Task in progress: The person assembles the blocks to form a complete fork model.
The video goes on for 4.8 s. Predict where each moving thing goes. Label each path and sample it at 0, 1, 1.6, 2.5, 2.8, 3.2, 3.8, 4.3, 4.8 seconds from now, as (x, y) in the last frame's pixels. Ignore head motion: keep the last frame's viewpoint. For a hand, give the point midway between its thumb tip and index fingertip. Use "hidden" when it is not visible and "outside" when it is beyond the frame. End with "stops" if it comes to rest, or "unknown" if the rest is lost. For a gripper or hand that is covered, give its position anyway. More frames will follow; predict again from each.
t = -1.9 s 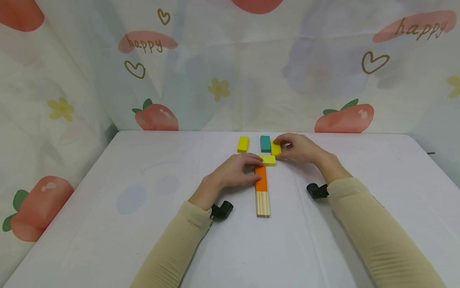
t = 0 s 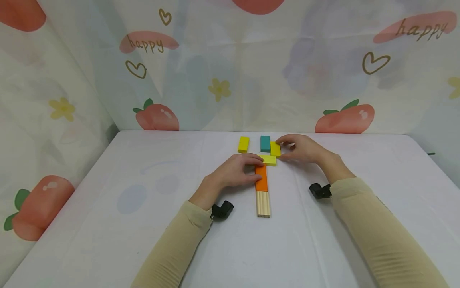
right hand: (285, 151) (284, 143) (277, 142) (271, 144) (270, 144) (270, 144) stops

